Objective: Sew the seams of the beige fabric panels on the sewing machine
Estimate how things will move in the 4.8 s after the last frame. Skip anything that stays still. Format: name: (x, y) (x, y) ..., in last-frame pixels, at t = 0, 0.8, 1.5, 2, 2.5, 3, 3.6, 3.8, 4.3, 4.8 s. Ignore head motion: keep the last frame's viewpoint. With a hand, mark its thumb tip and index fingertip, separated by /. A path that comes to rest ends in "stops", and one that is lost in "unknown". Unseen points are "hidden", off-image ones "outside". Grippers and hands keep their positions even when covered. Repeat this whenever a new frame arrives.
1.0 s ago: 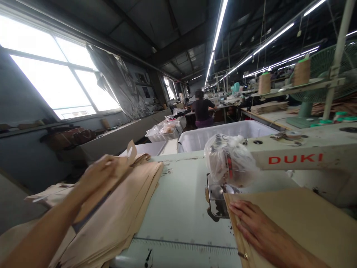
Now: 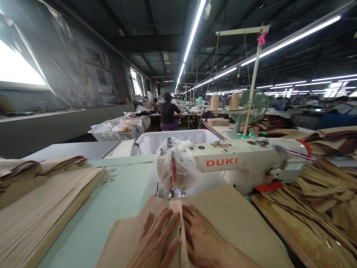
light beige fabric panel: (146, 240) (146, 240) (140, 248) (143, 228) (141, 224) (145, 214) (146, 211) (145, 211) (145, 208) (144, 212)
tan fabric panel with zipper: (231, 227) (228, 231) (225, 231) (226, 235) (222, 221) (216, 210) (215, 205) (214, 205) (215, 206) (216, 209)
left hand: (174, 244)/(179, 215) (171, 227)/(173, 205) (171, 233)/(175, 211) (166, 237)/(171, 213) (172, 234)/(175, 207) (173, 229)/(176, 201) (171, 226)/(174, 204) (168, 222)/(174, 206) (168, 222)/(173, 204) (174, 230)/(175, 203)
right hand: (181, 242)/(171, 219) (184, 236)/(171, 218) (183, 234)/(173, 217) (182, 210)/(176, 205) (184, 215)/(171, 207) (182, 210)/(172, 201) (182, 208)/(171, 201) (181, 209)/(170, 204) (178, 192)/(176, 180) (176, 191)/(173, 180)

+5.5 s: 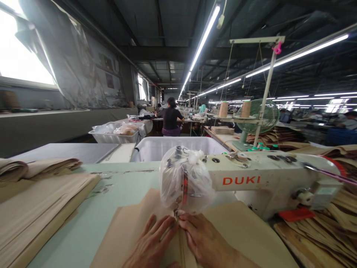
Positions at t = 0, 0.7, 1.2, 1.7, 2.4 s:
light beige fabric panel: (142, 237) (141, 238) outside outside outside
tan fabric panel with zipper: (234, 238) (234, 238) (244, 260) outside outside
left hand: (178, 265)/(184, 225) (175, 257)/(182, 220) unknown
right hand: (189, 234)/(177, 226) (188, 229)/(175, 218) unknown

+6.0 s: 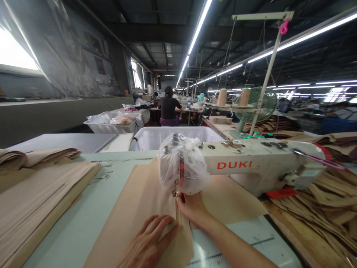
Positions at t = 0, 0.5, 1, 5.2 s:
light beige fabric panel: (142, 216) (145, 211) (145, 194) (204, 197)
tan fabric panel with zipper: (223, 199) (223, 195) (215, 186) (192, 216)
left hand: (173, 258)/(181, 226) (179, 262)/(184, 218) (177, 251)/(183, 204) (170, 202)/(173, 204)
right hand: (180, 196)/(177, 195) (189, 195)/(182, 184) (189, 192)/(182, 178) unknown

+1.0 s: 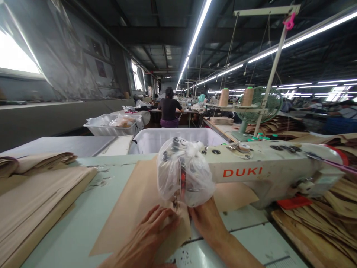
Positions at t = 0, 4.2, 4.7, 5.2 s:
light beige fabric panel: (142, 205) (209, 208) (209, 212) (210, 211)
tan fabric panel with zipper: (220, 195) (196, 230) (195, 230) hidden
left hand: outside/(185, 217) (171, 214)/(174, 216) (170, 220)/(173, 223) (166, 250)/(177, 230)

